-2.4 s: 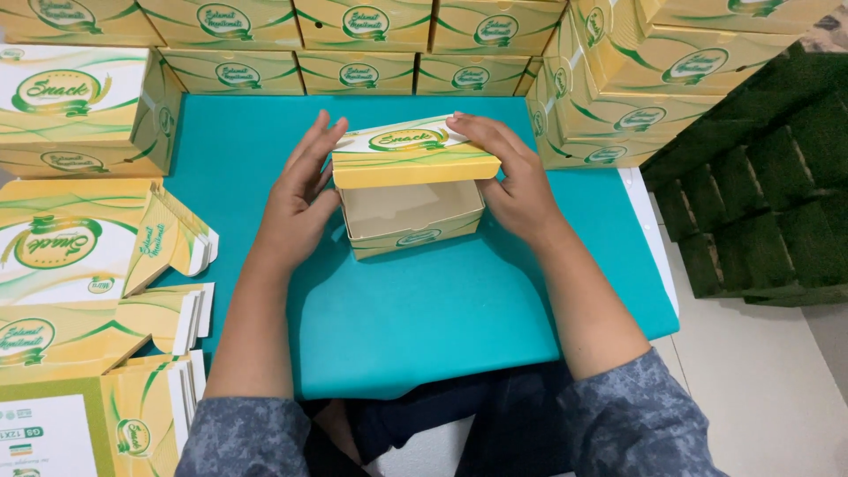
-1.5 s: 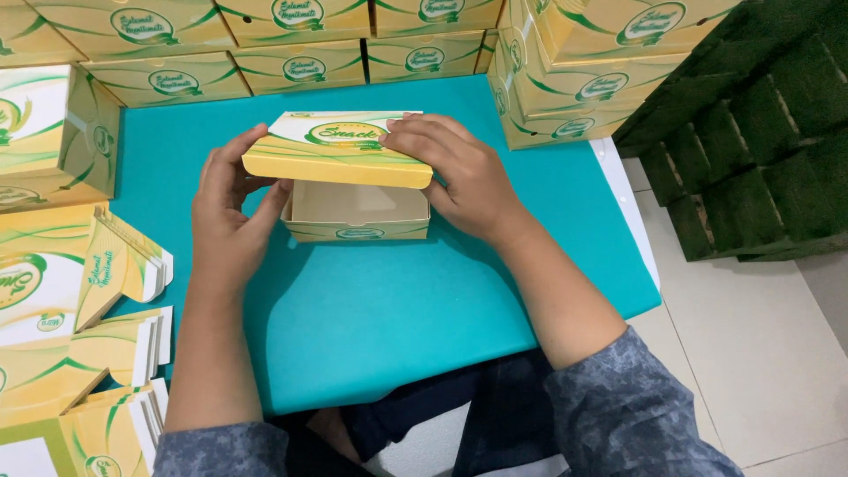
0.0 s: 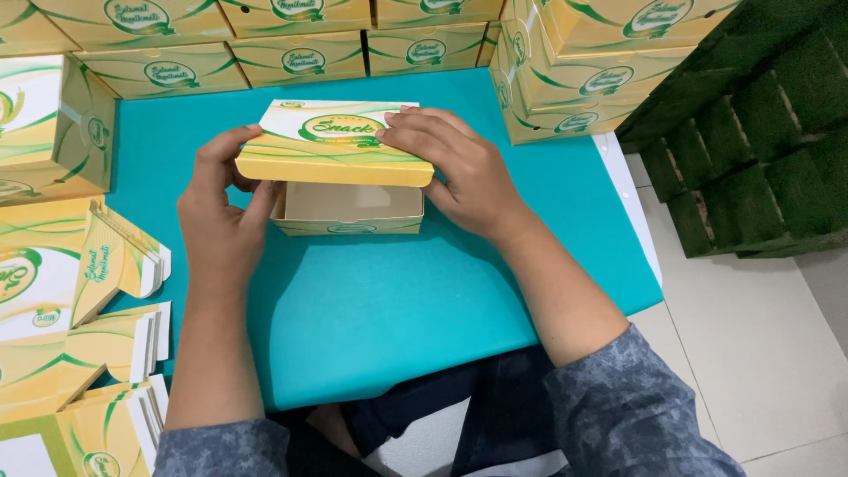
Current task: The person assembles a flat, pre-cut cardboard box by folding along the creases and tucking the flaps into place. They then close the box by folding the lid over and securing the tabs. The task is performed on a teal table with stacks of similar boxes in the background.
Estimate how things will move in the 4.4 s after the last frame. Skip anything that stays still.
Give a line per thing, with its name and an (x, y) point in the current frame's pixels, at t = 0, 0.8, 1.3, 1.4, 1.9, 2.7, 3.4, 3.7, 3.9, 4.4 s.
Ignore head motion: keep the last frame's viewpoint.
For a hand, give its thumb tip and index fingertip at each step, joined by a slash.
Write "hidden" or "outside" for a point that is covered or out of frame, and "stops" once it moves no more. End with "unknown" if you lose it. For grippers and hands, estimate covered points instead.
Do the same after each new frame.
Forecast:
yellow and white snack box: (342, 164) (341, 161) (340, 162) (342, 161) (340, 154) (335, 135) (341, 171) (348, 181) (349, 186) (341, 177)
left hand: (278, 169)/(251, 129) (261, 189)/(261, 144) (266, 192)/(276, 137) (266, 200)/(273, 149) (280, 184)/(284, 166) (235, 159)/(236, 125) (254, 175)/(258, 136) (260, 178)/(268, 139) (256, 174)/(270, 150) (224, 177)/(216, 101)
right hand: (399, 160)/(375, 134) (414, 152)/(387, 121) (400, 164)/(370, 147) (407, 172)/(372, 155) (396, 180)/(374, 157) (416, 136)/(404, 126) (393, 191)/(363, 166) (396, 193)/(369, 169) (397, 197)/(369, 175) (395, 189)/(371, 161)

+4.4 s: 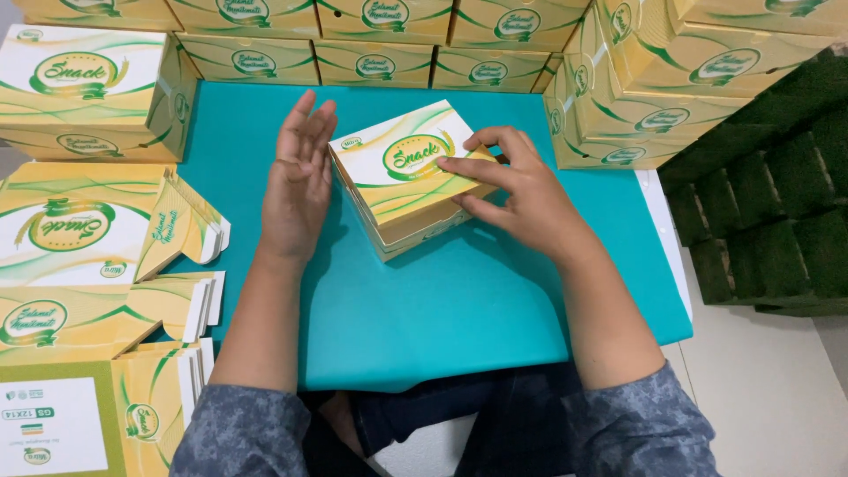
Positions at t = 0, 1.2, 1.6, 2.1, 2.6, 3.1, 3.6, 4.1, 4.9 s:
yellow and white snack box: (412, 176) (410, 128) stops
left hand: (309, 162)/(311, 93) (347, 149)/(349, 138) (346, 154)/(349, 141) (348, 155)/(349, 143) (348, 156)/(351, 144) (354, 158)/(353, 151) (350, 160)/(350, 150) (349, 160)/(349, 151) (352, 158)/(357, 147)
right hand: (459, 194)/(444, 165) (474, 156)/(468, 142) (477, 156)/(469, 140) (478, 153)/(470, 142) stops

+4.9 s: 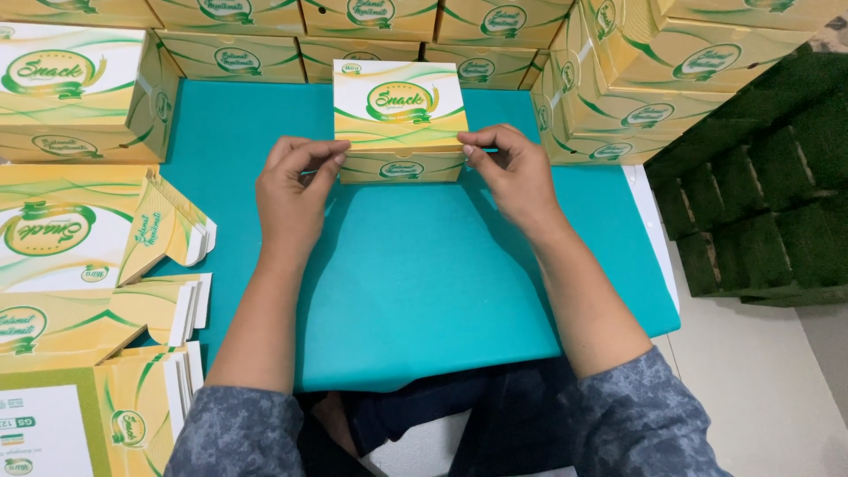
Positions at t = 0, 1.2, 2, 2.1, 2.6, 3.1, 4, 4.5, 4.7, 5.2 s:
yellow and white snack box: (400, 121) (401, 121) (403, 119) (402, 118) (418, 119) (401, 183) (397, 200) (399, 199) (399, 200) (396, 208)
left hand: (338, 156)/(343, 145) (338, 149)/(336, 152) (335, 151)/(337, 148) (333, 151)/(338, 146) (372, 163)/(354, 137) (346, 242)/(350, 216) (320, 242)/(316, 247) (329, 254)/(330, 246) (332, 256)/(335, 250) (338, 265)/(304, 239)
right hand: (467, 150)/(463, 138) (471, 150)/(468, 145) (473, 149)/(470, 141) (471, 147)/(470, 137) (504, 138)/(501, 108) (479, 230)/(468, 218) (472, 258)/(466, 257) (468, 262)/(464, 241) (468, 260)/(461, 245) (455, 264)/(481, 210)

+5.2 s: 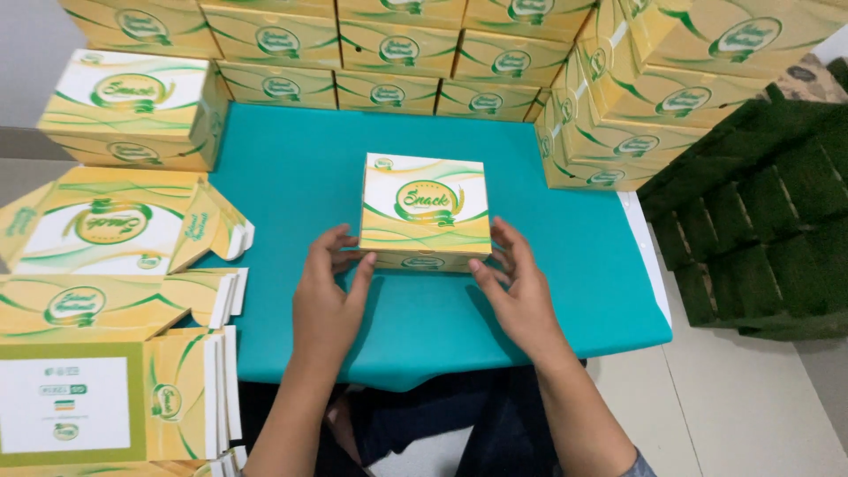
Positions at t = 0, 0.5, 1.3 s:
yellow and white snack box: (425, 213) (253, 164) (108, 56)
left hand: (373, 258)/(345, 234) (244, 194)/(147, 205) (62, 71)/(17, 107)
right hand: (473, 266)/(498, 221) (374, 298)/(377, 223) (401, 300)/(409, 245)

